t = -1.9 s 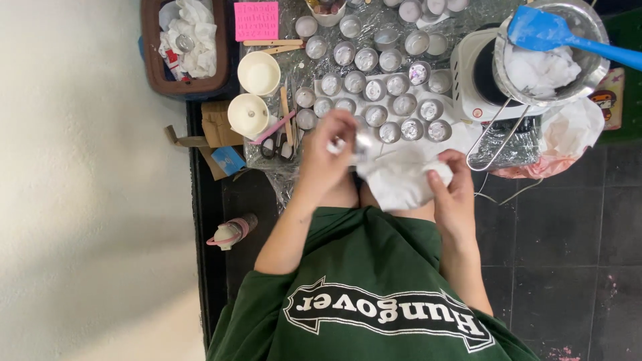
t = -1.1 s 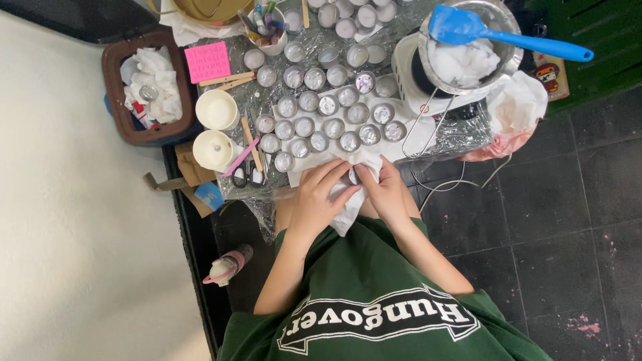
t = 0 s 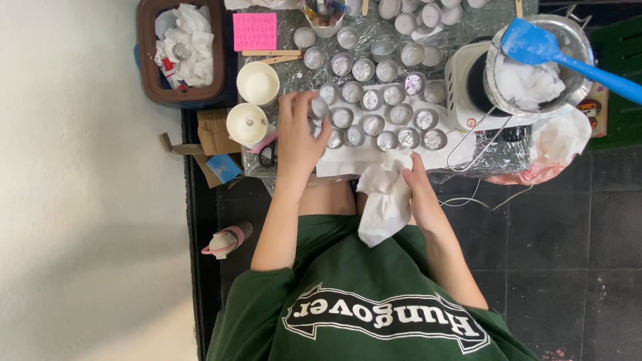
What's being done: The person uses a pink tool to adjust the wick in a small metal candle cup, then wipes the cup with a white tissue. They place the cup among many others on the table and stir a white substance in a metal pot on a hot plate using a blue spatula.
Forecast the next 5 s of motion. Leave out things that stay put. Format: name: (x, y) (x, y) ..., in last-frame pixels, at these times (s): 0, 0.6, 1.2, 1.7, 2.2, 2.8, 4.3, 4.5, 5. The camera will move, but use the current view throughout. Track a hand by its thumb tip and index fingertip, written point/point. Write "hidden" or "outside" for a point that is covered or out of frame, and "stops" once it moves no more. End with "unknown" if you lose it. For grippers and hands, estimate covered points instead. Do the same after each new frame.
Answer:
white tissue: (384, 199) (384, 185) outside (627, 129) (641, 118) stops
small metal candle cup: (343, 132) (323, 63) stops
blue spatula: (572, 62) (572, 62) (572, 62) (572, 62) (626, 72) outside outside outside outside
left hand: (326, 118)/(314, 95) (380, 201)/(381, 164) (385, 187)/(391, 168) (386, 177)/(393, 163) (467, 148)/(481, 150) (464, 132)/(484, 159) (462, 135)/(480, 160) stops
right hand: (402, 173)/(403, 152) (390, 178)/(397, 160) outside (550, 155)/(563, 146) outside/(623, 88) outside outside outside outside

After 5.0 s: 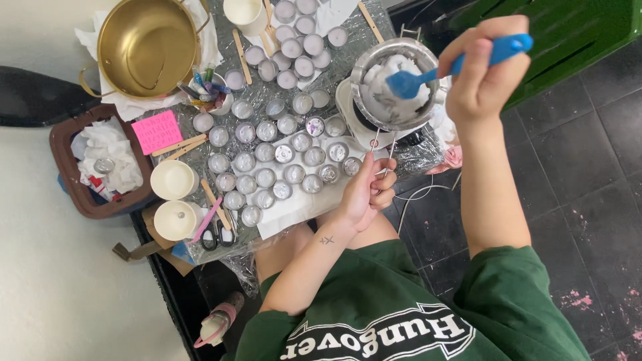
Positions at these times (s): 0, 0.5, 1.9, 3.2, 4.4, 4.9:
blue spatula: (451, 66) (413, 79) (442, 54) (456, 36) (423, 73) (469, 52)
left hand: (367, 153)/(393, 169) (369, 151)/(395, 167) (370, 152)/(395, 168) (360, 148)/(381, 167) (357, 143)/(379, 163) (358, 141)/(380, 160)
right hand: (469, 34)/(463, 33) (417, 56)/(417, 58) (476, 21)/(471, 26) (480, 16)/(463, 37) (429, 60)/(426, 75) (512, 19)/(492, 37)

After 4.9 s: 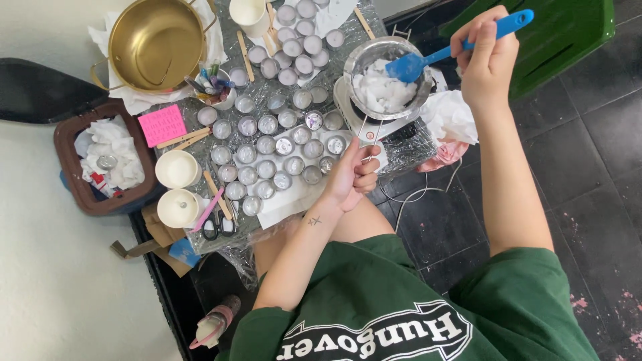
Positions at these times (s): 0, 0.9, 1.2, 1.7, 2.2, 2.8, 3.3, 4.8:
blue spatula: (454, 48) (432, 48) (447, 42) (447, 48) (455, 67) (402, 69) (415, 84) (443, 78)
steel melting pot with wire handle: (387, 78) (387, 77) (385, 78) (382, 75) (379, 77) (374, 75) (376, 76) (381, 89)
left hand: (354, 138)/(375, 155) (358, 136)/(377, 156) (357, 138)/(376, 156) (353, 136)/(370, 155) (349, 133)/(368, 150) (349, 133)/(370, 150) (353, 136)/(373, 154) (361, 148)/(388, 146)
right hand: (492, 21)/(475, 39) (462, 21)/(450, 40) (468, 17)/(453, 36) (477, 20)/(458, 39) (483, 57)/(465, 62) (414, 40)/(401, 57) (438, 63)/(425, 74) (477, 51)/(453, 67)

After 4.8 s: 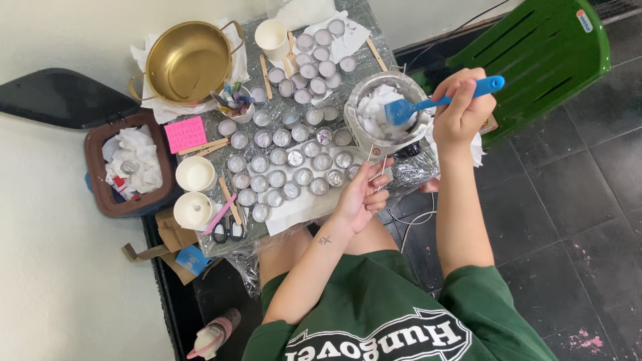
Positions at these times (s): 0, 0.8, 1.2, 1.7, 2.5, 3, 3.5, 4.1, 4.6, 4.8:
blue spatula: (441, 100) (447, 109) (427, 112) (402, 113) (424, 95) (454, 100) (417, 107) (461, 99) (458, 102) (443, 99)
right hand: (471, 77)/(451, 92) (477, 97)/(461, 101) (443, 94)/(435, 102) (399, 99)/(402, 106) (441, 69)/(429, 82) (471, 72)/(458, 83) (422, 90)/(414, 101) (483, 82)/(466, 86) (472, 85)/(460, 91) (464, 80)/(452, 86)

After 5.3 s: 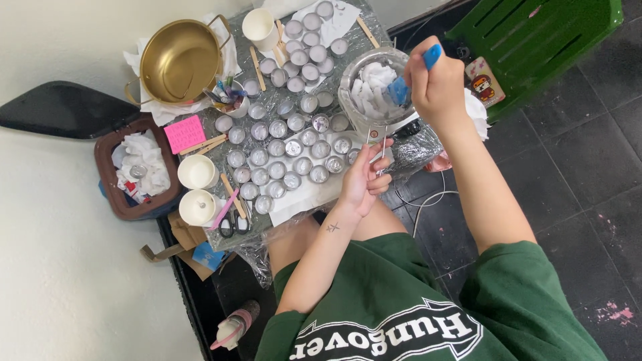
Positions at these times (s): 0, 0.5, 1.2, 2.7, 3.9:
blue spatula: (414, 73) (418, 65) (433, 58) (424, 73) (421, 70)
right hand: (418, 51)/(415, 62) (425, 40)/(421, 51) (443, 40)/(439, 45) (421, 52)/(427, 61) (428, 51)/(423, 58)

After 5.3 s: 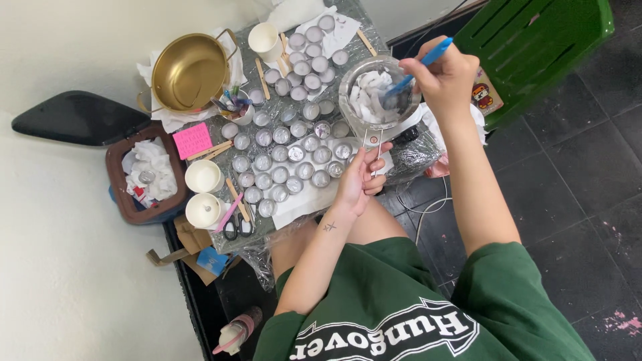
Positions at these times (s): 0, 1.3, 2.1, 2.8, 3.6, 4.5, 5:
blue spatula: (415, 72) (421, 69) (410, 80) (432, 85) (427, 92) (428, 83) (419, 86)
right hand: (404, 58)/(416, 60) (422, 46)/(417, 52) (408, 67)/(420, 69) (428, 68)/(433, 70) (428, 76)/(433, 78) (421, 62)/(431, 67) (423, 70)/(426, 72)

